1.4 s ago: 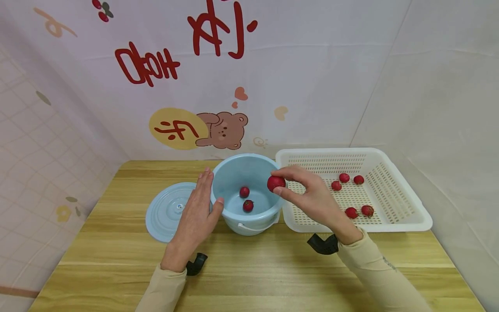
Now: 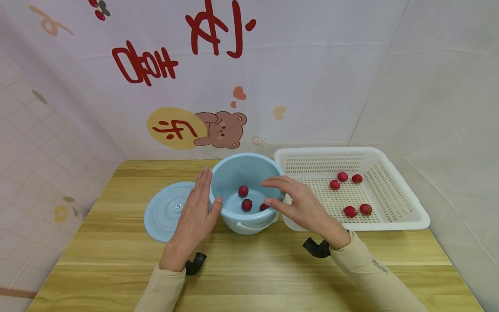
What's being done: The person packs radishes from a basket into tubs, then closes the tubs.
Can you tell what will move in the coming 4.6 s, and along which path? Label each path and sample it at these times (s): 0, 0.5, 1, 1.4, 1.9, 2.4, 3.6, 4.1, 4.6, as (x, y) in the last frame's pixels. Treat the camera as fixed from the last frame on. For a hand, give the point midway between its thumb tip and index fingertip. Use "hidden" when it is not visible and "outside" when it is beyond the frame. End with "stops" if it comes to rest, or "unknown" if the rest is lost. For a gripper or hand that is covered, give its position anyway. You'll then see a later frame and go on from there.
right hand: (264, 196) (286, 198) (316, 200) (335, 200) (347, 200) (351, 199) (347, 207) (347, 212) (349, 215)

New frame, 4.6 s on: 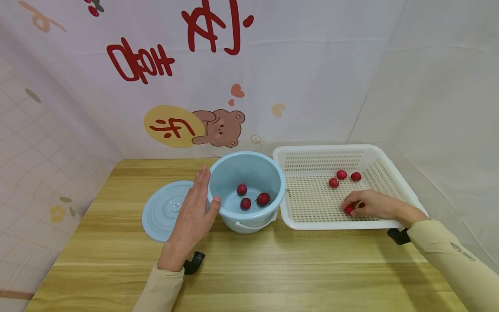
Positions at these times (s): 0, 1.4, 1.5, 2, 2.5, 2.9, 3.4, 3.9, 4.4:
red radish: (349, 209) (355, 192) (355, 191) (344, 186) (323, 181) (308, 180) (288, 179) (266, 184) (254, 189)
right hand: (348, 213) (358, 194) (358, 193) (346, 188) (325, 185) (310, 183) (288, 181) (266, 187) (252, 193)

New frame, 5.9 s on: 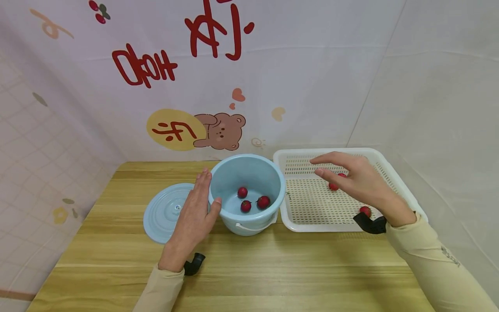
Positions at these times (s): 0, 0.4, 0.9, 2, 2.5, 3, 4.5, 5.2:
red radish: (334, 185) (334, 185) (334, 185) (334, 185) (333, 186) (333, 185) (332, 173) (336, 166)
right hand: (317, 170) (328, 165) (332, 164) (333, 178) (333, 183) (333, 187) (335, 174) (338, 167)

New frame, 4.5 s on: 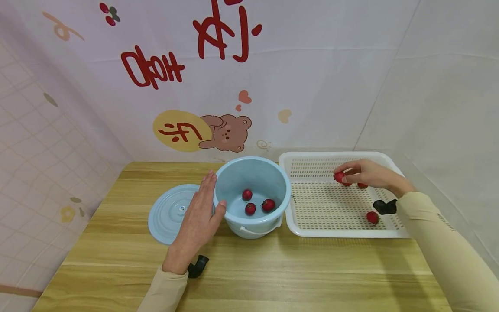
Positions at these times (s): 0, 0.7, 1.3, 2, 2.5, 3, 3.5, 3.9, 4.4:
red radish: (340, 177) (344, 170) (342, 169) (334, 169) (324, 170) (310, 170) (295, 173) (283, 178) (269, 186)
right hand: (341, 177) (345, 170) (345, 168) (338, 171) (326, 171) (312, 172) (296, 175) (284, 179) (269, 188)

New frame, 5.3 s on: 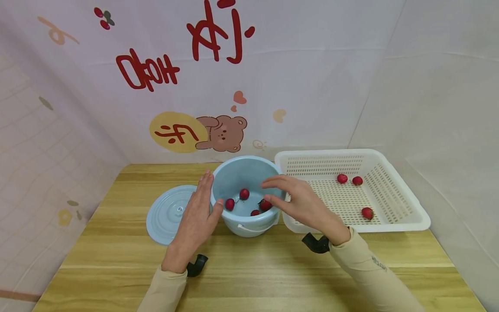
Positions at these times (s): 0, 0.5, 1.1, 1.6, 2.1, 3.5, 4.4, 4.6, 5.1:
right hand: (264, 195) (295, 184) (323, 169) (335, 163) (341, 158) (342, 166) (341, 174) (341, 176) (342, 179)

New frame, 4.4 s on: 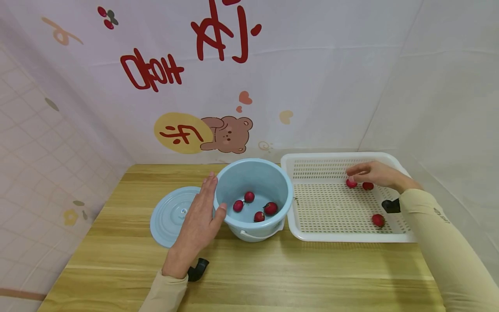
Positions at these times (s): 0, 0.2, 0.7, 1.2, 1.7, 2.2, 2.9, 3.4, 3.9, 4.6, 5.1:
red radish: (352, 183) (352, 183) (350, 184) (351, 186) (351, 186) (351, 180) (353, 168) (355, 165) (355, 167) (341, 171) (326, 170)
right hand: (351, 177) (350, 179) (351, 182) (351, 185) (351, 187) (352, 180) (356, 168) (358, 165) (357, 168) (344, 170) (328, 170)

